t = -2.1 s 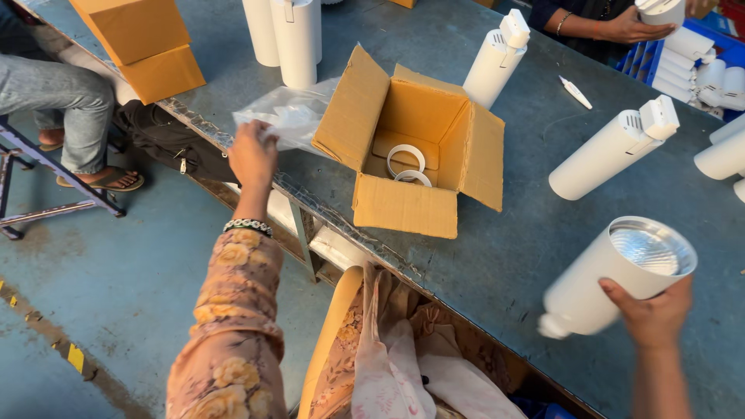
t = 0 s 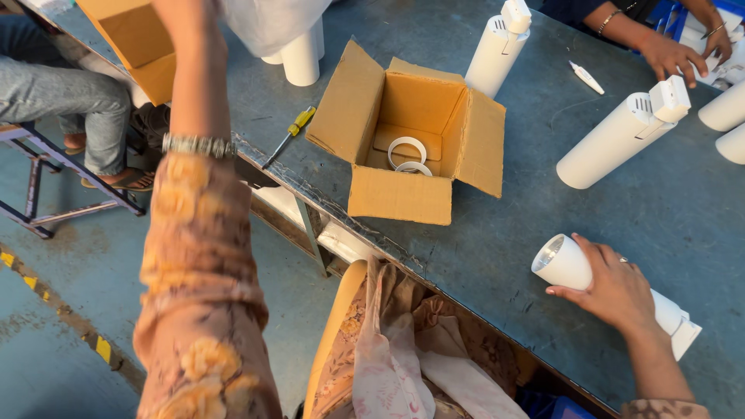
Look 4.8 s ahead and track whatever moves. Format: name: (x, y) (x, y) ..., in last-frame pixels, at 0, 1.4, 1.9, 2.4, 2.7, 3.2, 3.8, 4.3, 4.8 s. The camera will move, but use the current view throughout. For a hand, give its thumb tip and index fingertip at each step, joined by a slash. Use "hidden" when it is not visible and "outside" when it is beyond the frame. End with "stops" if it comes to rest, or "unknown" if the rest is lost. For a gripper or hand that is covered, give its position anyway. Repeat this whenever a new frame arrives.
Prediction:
clear plastic bag: hidden (457, 330) (421, 340) (416, 336) (409, 325) (426, 344) (408, 313) (403, 297) (426, 335)
white cylindrical track light: (611, 291) (589, 287) stops
right hand: (549, 289)/(577, 235) (417, 403)/(406, 358) (450, 364)/(447, 362) (478, 338)/(465, 338) (459, 325)/(445, 320) (442, 355)/(443, 350) (418, 316)/(426, 306) (415, 335)/(419, 304) (528, 318)/(572, 256)

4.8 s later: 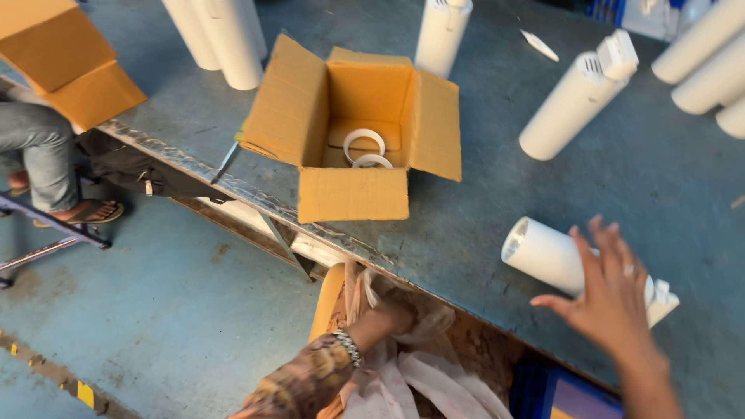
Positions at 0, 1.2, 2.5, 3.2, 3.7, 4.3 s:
white cylindrical track light: (576, 267) (574, 293) (591, 226) (603, 226) (605, 227) (608, 231)
left hand: (409, 326)/(410, 319) (566, 336)/(569, 289) (465, 265)/(461, 243) (451, 266)/(457, 260) (449, 265)/(453, 262) (463, 258)/(454, 258)
right hand: (524, 301)/(563, 235) (548, 295)/(619, 265) (575, 214)/(619, 199) (583, 217)/(632, 203) (586, 220)/(632, 206) (588, 224)/(634, 209)

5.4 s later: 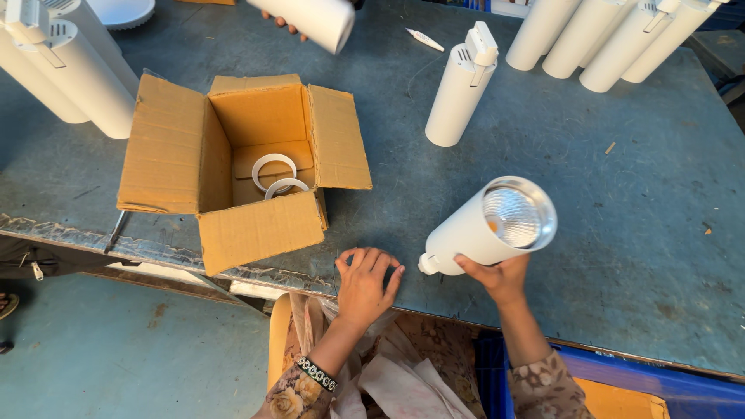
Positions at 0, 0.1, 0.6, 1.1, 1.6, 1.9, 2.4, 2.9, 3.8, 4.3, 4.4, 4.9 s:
white cylindrical track light: (487, 229) (481, 227) (468, 185) (503, 145) (480, 154) (508, 164) (634, 264) outside outside outside stops
left hand: (401, 269)/(394, 266) (401, 269)/(395, 265) (401, 269)/(395, 267) (401, 270)/(395, 267) (402, 270)/(396, 268) (401, 269)/(395, 268) (398, 269)/(391, 269) (442, 287)/(439, 268) (521, 328)/(516, 294) (523, 332)/(516, 299) (523, 334)/(515, 303) (450, 259)/(450, 248)
right hand: (463, 258)/(482, 224) (459, 255)/(475, 224) (462, 221)/(489, 157) (480, 165)/(451, 157) (470, 178)/(438, 163) (494, 192)/(463, 151) (610, 281)/(656, 226) outside outside/(508, 394) outside/(503, 400) outside/(498, 401) (475, 358)/(469, 339)

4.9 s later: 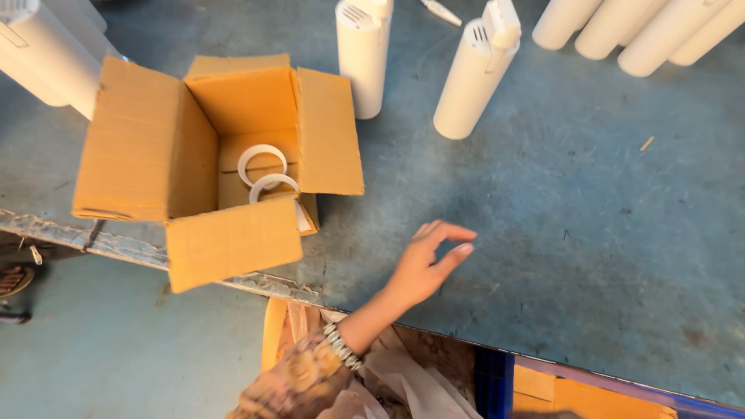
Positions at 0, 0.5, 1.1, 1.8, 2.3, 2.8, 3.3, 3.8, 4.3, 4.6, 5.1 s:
white cylindrical track light: (363, 56) (358, 27) (477, 132) outside outside (574, 394) (576, 389) (579, 382) stops
white cylindrical track light: (475, 74) (475, 74) (475, 74) (475, 74) (475, 74) (475, 74) (475, 74) (475, 74) (499, 41) (475, 53) (504, 93)
left hand: (467, 252)/(468, 239) (406, 261)/(401, 242) (426, 266)/(400, 219) outside/(608, 356) (581, 373)/(594, 330) (564, 365)/(593, 335) (571, 374)/(596, 336) (538, 128)/(475, 78) (492, 57)/outside (494, 63)/outside (502, 122)/(479, 55)
right hand: (492, 349)/(487, 327) outside (543, 149)/(558, 125) outside/(619, 370) outside (520, 403)/(552, 390) (524, 376)/(530, 366) (507, 367)/(506, 355) (514, 355)/(511, 338) (501, 287)/(497, 282) (514, 266)/(499, 255)

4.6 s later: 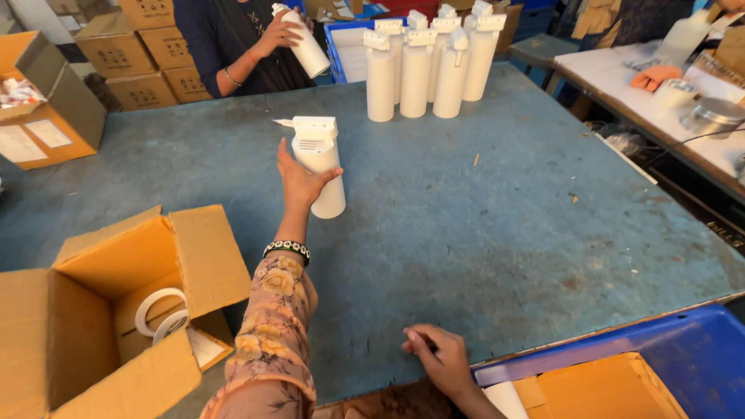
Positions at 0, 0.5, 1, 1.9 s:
white cylindrical track light: (319, 169) (341, 192) (423, 356) outside
left hand: (339, 170)/(278, 138) (354, 210)/(315, 172) (390, 413)/outside outside/(409, 381)
right hand: (407, 341)/(404, 338) (408, 317)/(398, 314) (446, 395)/(403, 352) outside/(454, 406)

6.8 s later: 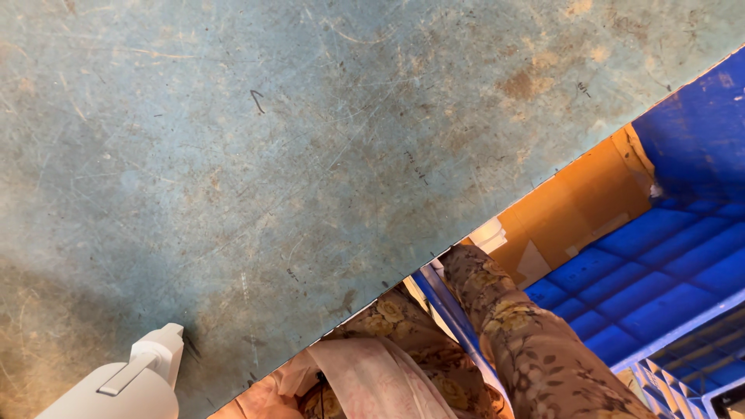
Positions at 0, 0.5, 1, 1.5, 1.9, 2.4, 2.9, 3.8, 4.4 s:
white cylindrical track light: (487, 236) (483, 243) (457, 262) (414, 325) stops
right hand: (402, 216)/(404, 201) (405, 216)/(407, 203) (444, 192)/(450, 183) (435, 235)/(442, 225) (438, 264)/(438, 254) unknown

